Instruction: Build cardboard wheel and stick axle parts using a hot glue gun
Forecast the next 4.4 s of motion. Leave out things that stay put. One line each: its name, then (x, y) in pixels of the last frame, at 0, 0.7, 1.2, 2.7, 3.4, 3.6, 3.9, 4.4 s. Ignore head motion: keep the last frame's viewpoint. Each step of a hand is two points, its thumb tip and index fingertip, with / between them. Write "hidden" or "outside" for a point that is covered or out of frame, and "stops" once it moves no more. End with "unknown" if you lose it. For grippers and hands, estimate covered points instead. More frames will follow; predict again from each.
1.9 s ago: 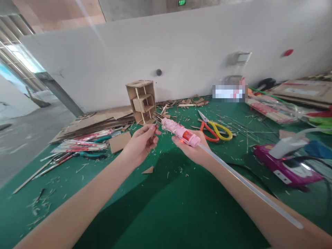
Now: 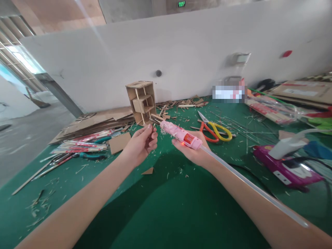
cardboard wheel on stick axle: (157, 119) (149, 116) (152, 117) (151, 117) (152, 119) (148, 117) (151, 118) (156, 120)
left hand: (155, 125)/(155, 132) (148, 120)/(148, 128) (152, 123)/(149, 131) (147, 121)/(150, 132) (147, 121)/(146, 137) (147, 121)/(148, 132) (149, 121)/(149, 133) (155, 124)/(156, 135)

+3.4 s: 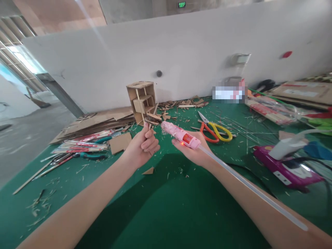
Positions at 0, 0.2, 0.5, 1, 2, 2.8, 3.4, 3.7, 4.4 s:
left hand: (147, 122)/(147, 137) (148, 121)/(148, 133) (149, 121)/(149, 133) (156, 124)/(156, 136) (147, 124)/(150, 134) (150, 124)/(150, 129) (155, 126)/(155, 127) (155, 126)/(155, 130) (153, 127)/(151, 131)

